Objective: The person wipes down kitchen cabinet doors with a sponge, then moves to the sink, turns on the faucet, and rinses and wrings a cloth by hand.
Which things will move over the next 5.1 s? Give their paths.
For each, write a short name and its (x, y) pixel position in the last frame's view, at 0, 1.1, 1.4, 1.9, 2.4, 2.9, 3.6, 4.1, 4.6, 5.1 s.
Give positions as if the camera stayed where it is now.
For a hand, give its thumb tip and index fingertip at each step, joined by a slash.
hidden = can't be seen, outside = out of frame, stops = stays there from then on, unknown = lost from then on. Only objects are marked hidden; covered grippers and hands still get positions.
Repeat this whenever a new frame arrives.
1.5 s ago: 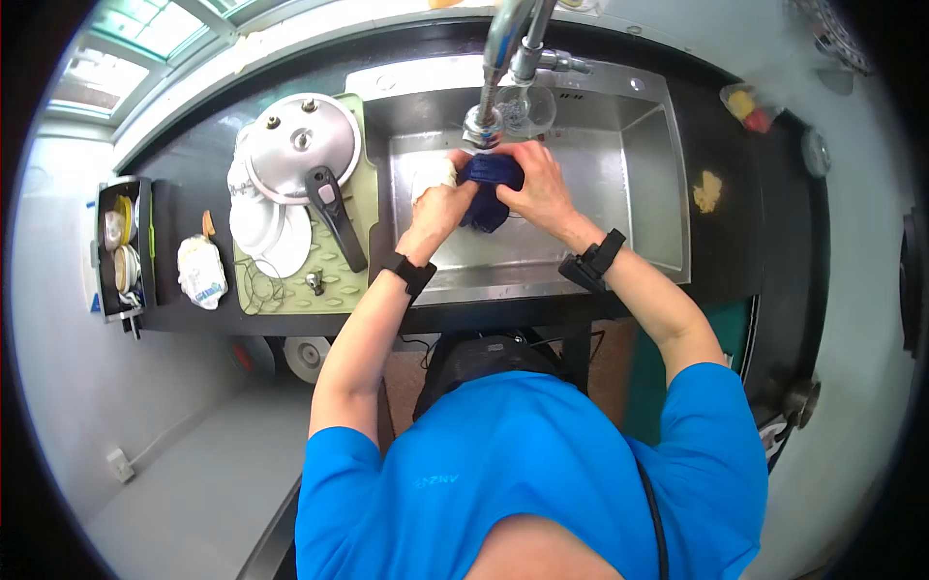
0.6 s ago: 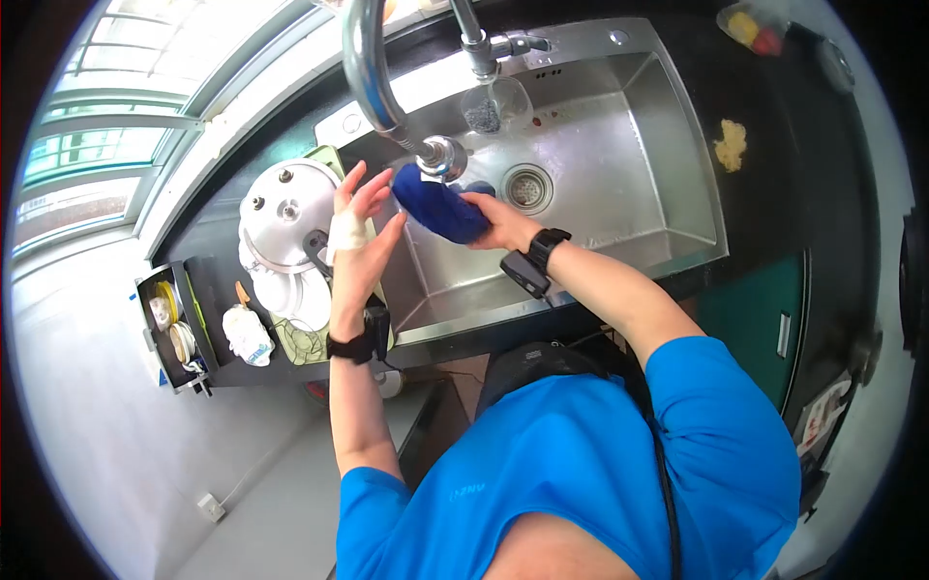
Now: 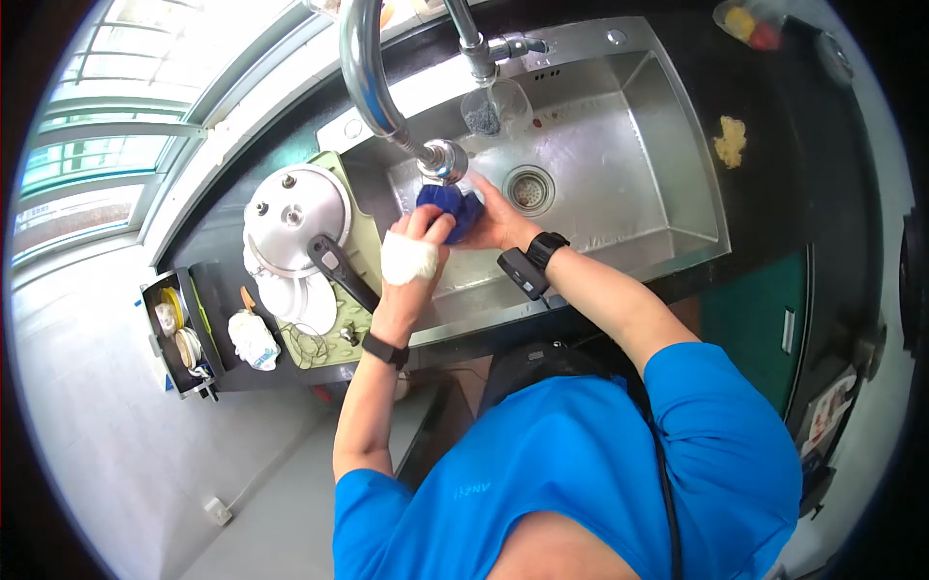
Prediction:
left hand: (437, 239)/(448, 213) (463, 228)/(446, 216) (451, 223)/(442, 215) (459, 203)/(448, 196) (433, 239)/(399, 181) (448, 253)/(455, 201) (443, 220)/(450, 230) (450, 229)/(454, 238) (431, 202)/(422, 194) (440, 197)/(435, 195)
right hand: (467, 167)/(438, 194) (458, 164)/(456, 181) (464, 166)/(459, 180) (461, 180)/(463, 164) (462, 170)/(445, 178) (455, 165)/(439, 184) (451, 147)/(444, 161) (469, 160)/(465, 174) (477, 195)/(473, 206) (453, 168)/(441, 163)

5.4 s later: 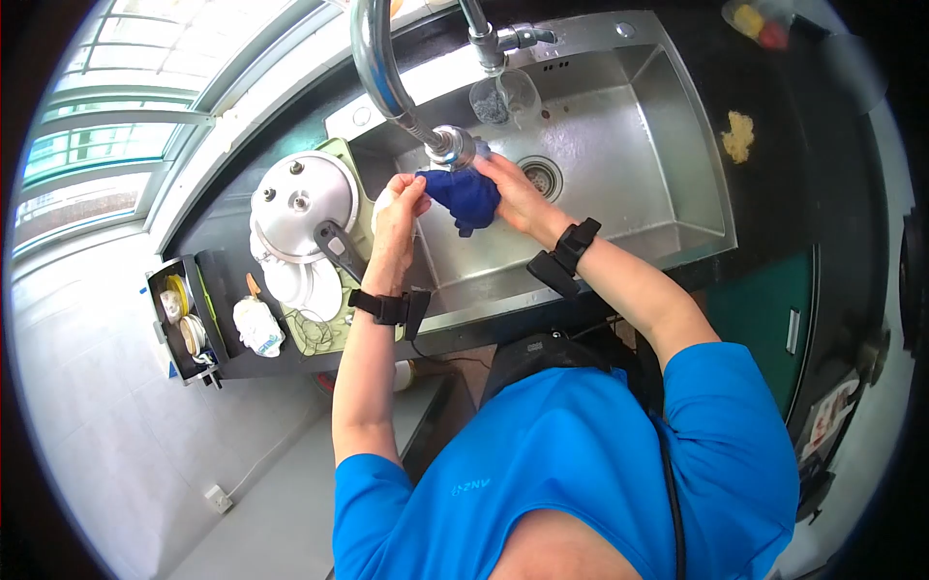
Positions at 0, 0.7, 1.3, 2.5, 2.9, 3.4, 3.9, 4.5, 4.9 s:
dark blue cloth: (463, 197) (453, 192) (466, 198) (455, 203) (464, 194) (495, 185) (461, 199) (466, 214) (458, 207)
left hand: (420, 172)/(425, 176) (466, 226)/(472, 211) (440, 183)/(442, 177) (426, 185)/(426, 176) (430, 183)/(427, 179) (424, 178)/(412, 177) (447, 186)/(431, 165) (451, 253)/(452, 240) (422, 238)/(419, 221)
right hand: (476, 155)/(462, 153) (477, 144)/(447, 160) (461, 170)/(455, 172) (456, 170)/(436, 172) (495, 164)/(490, 171) (507, 157)/(501, 159) (459, 160)/(451, 156) (466, 161)/(455, 176) (482, 158)/(465, 174)

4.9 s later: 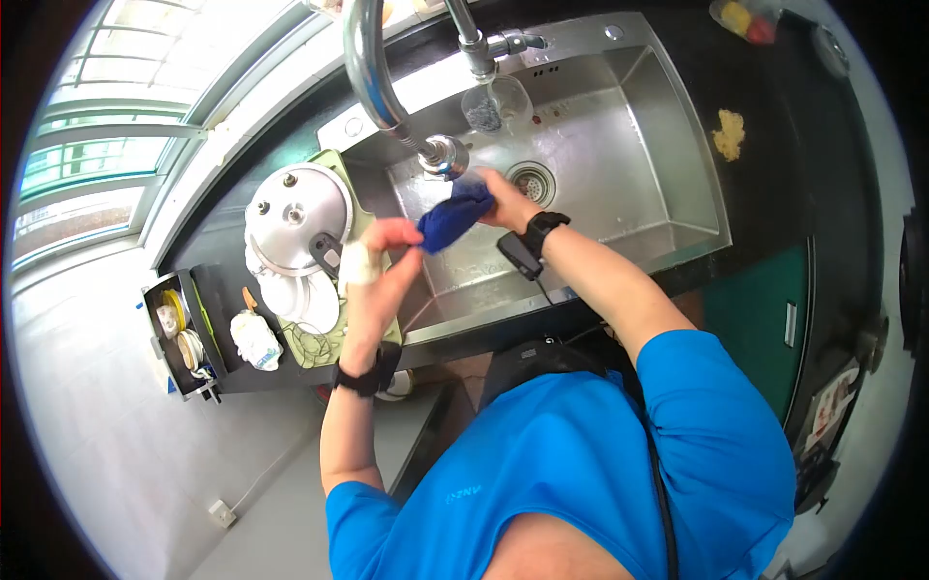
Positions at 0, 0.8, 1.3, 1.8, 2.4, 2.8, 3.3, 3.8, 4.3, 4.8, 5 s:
dark blue cloth: (453, 216) (479, 196) (468, 225) (427, 227) (458, 229) (478, 216) (469, 235) (467, 254) (462, 248) (474, 253) (476, 256)
left hand: (418, 249)/(415, 232) (443, 182)/(434, 174) (433, 244)/(424, 229) (349, 209)/(341, 201) (457, 284)/(465, 270) (455, 272)/(459, 250) (459, 277)/(481, 244) (447, 288)/(462, 265) (448, 274)/(442, 251) (452, 257)/(459, 249) (455, 257)/(464, 251)
right hand: (475, 166)/(458, 182) (531, 74)/(547, 38) (505, 163)/(490, 158) (460, 198)/(437, 225) (443, 221)/(434, 231) (455, 217)/(462, 227) (474, 196)/(443, 225) (499, 199)/(463, 233) (471, 202)/(450, 211) (466, 204)/(477, 213) (467, 205)/(475, 213)

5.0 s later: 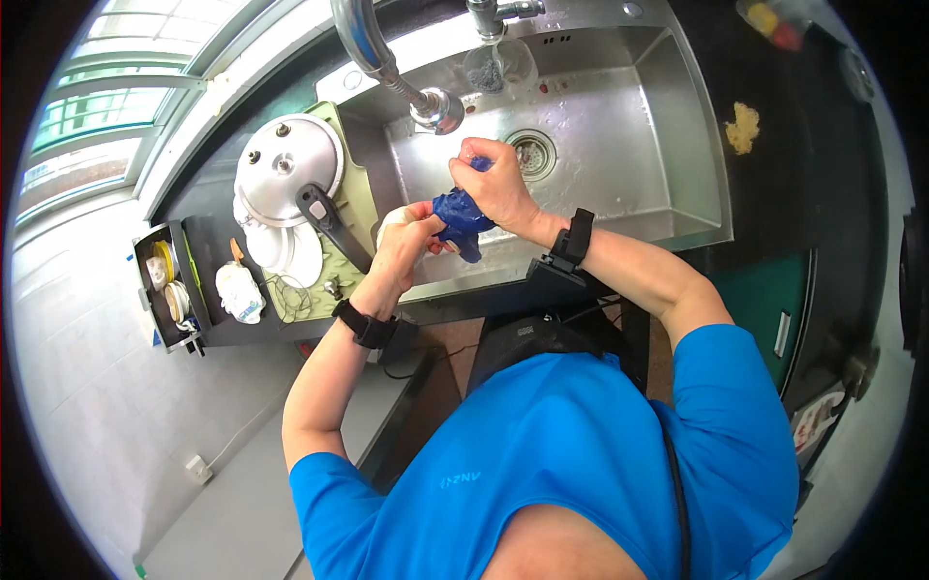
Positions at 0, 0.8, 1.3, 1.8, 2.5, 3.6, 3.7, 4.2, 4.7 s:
dark blue cloth: (462, 216) (478, 193) (463, 205) (462, 242) (409, 183) (412, 3) (415, 3) (464, 82) (450, 60)
left hand: (441, 216)/(450, 210) (430, 190)/(439, 184) (419, 213)/(419, 174) (393, 254)/(404, 196) (362, 198)/(350, 166) (330, 11)/outside (331, 19)/outside (509, 191)/(494, 172) (534, 239)/(540, 182)
right hand: (456, 161)/(464, 170) (481, 145)/(480, 149) (496, 251)/(470, 187) (504, 207)/(466, 188) (526, 186)/(524, 182) (425, 62)/(434, 1) (450, 54)/(446, 5) (480, 57)/(441, 82) (540, 173)/(539, 123)

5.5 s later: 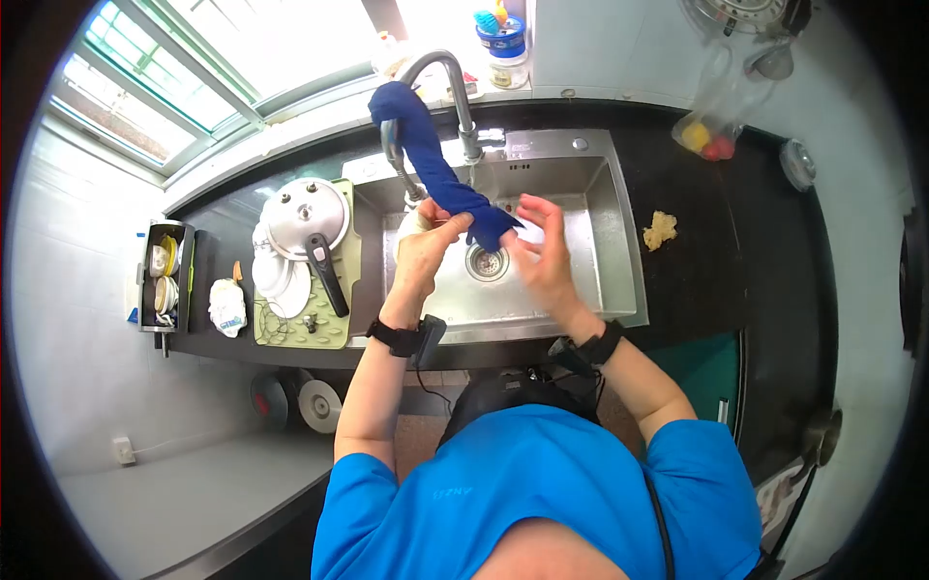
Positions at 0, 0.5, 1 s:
dark blue cloth: (434, 167) (444, 154) (456, 157)
left hand: (471, 215)/(462, 210) (482, 197)/(483, 206) (470, 182)/(494, 170)
right hand: (508, 233)/(526, 199) (491, 210)/(510, 163) (498, 188)/(492, 204)

